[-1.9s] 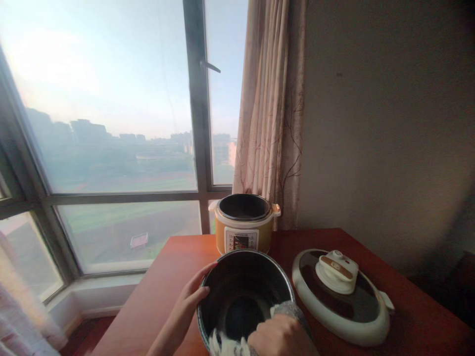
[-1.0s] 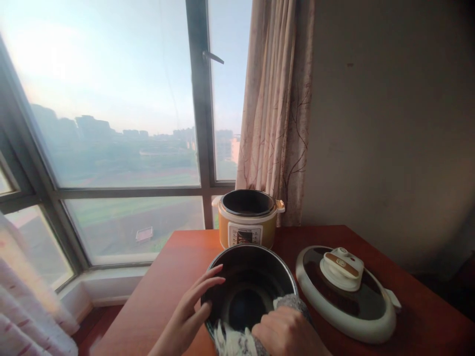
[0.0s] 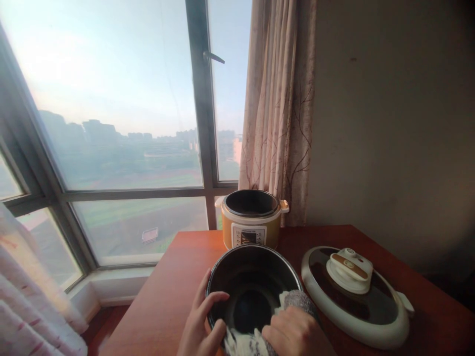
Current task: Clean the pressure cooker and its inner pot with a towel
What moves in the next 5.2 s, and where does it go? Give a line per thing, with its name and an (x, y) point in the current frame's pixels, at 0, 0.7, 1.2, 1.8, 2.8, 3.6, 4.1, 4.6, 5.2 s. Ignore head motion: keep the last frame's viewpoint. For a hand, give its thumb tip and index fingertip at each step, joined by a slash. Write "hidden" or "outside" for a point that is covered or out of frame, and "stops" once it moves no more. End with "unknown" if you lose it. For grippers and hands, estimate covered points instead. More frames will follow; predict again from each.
grey and white patterned towel: (267, 330) (269, 330) (267, 333) (266, 334) (255, 339) (276, 331) (268, 333) (262, 332) (274, 327)
left hand: (218, 322)/(227, 303) (221, 279)/(228, 276) (221, 320)/(226, 298) (219, 296)/(228, 283) (219, 308)/(222, 284) (221, 279)/(230, 264) (222, 311)/(221, 290) (218, 303)/(228, 284) (217, 278)/(225, 270)
right hand: (267, 330)/(274, 347) (266, 337)/(280, 348) (265, 339)/(277, 349) (265, 342)/(280, 344) (253, 345)/(263, 347) (265, 344)/(284, 352) (265, 324)/(273, 348) (260, 332)/(270, 347) (269, 330)/(280, 335)

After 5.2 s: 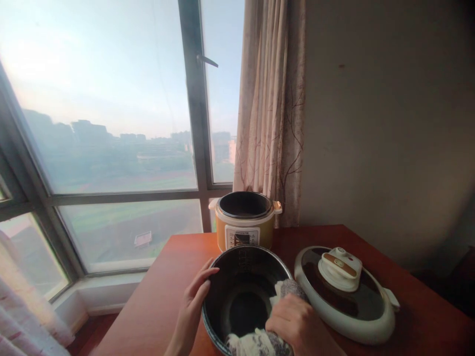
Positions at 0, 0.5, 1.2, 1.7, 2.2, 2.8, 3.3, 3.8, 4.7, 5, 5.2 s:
grey and white patterned towel: (267, 329) (264, 330) (265, 328) (261, 325) (251, 331) (260, 335) (261, 330) (244, 336) (257, 335) (253, 336) (251, 338)
left hand: (210, 281)/(219, 273) (217, 317)/(222, 301) (215, 285)/(221, 275) (210, 302)/(208, 282) (211, 307)/(214, 286) (211, 278)/(220, 263) (207, 305)/(206, 287) (208, 303)/(206, 278) (209, 302)/(204, 283) (214, 314)/(208, 289) (215, 310)/(211, 284)
right hand: (261, 332)/(273, 337) (266, 343)/(266, 336) (275, 339)/(268, 337) (265, 328)/(267, 339) (257, 331)/(258, 346) (254, 341)/(267, 350) (247, 337)/(263, 349) (249, 332)/(251, 347) (265, 332)/(265, 346) (264, 332)/(259, 347) (263, 331)/(257, 347)

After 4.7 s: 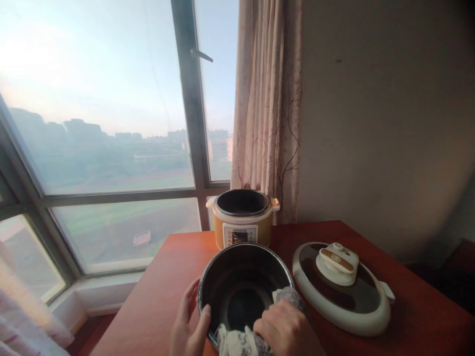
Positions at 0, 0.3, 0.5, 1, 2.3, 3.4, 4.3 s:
grey and white patterned towel: (255, 331) (251, 332) (249, 334) (255, 334) (262, 329) (263, 333) (286, 323)
left hand: (207, 300)/(201, 281) (212, 311)/(206, 287) (212, 307)/(209, 282) (209, 297)/(213, 273) (207, 296)/(202, 277) (210, 288)/(221, 267) (255, 315)/(265, 283)
right hand: (263, 327)/(263, 341) (261, 328)/(256, 343) (261, 327)/(255, 342) (261, 339)/(264, 345) (260, 332)/(266, 333) (266, 347)/(267, 337) (315, 316)/(298, 299)

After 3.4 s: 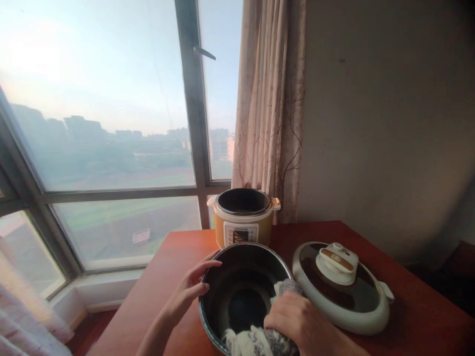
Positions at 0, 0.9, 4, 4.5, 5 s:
grey and white patterned towel: (263, 331) (287, 322) (263, 334) (262, 297) (271, 337)
left hand: (211, 286)/(222, 266) (257, 313)/(267, 282) (246, 344)/(248, 334) (271, 283)/(275, 281) outside/(254, 351)
right hand: (267, 344)/(268, 335) (316, 315)/(298, 298) (296, 287)/(288, 278) (293, 288)/(286, 278) (294, 276)/(288, 265)

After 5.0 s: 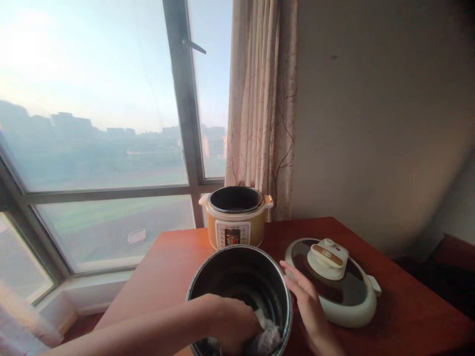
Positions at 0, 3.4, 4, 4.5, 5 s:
black metal inner pot: (239, 300) (240, 298) (244, 297) (247, 297) (249, 296)
grey and white patterned towel: (261, 334) (260, 301) (265, 324) (261, 305) (268, 324)
left hand: (236, 355)/(245, 349) (264, 318)/(268, 308) (242, 344)/(248, 336) (273, 301)/(274, 294) (240, 342)/(247, 336)
right hand: (285, 273)/(279, 263) (285, 289)/(284, 297) (287, 270)/(285, 275) unknown

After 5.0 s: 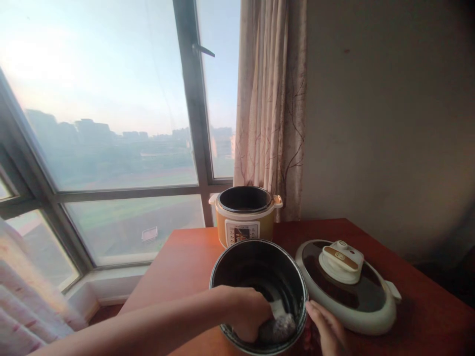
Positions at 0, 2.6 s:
black metal inner pot: (258, 295) (249, 290)
right hand: (303, 296)/(306, 325) (297, 294)/(295, 320)

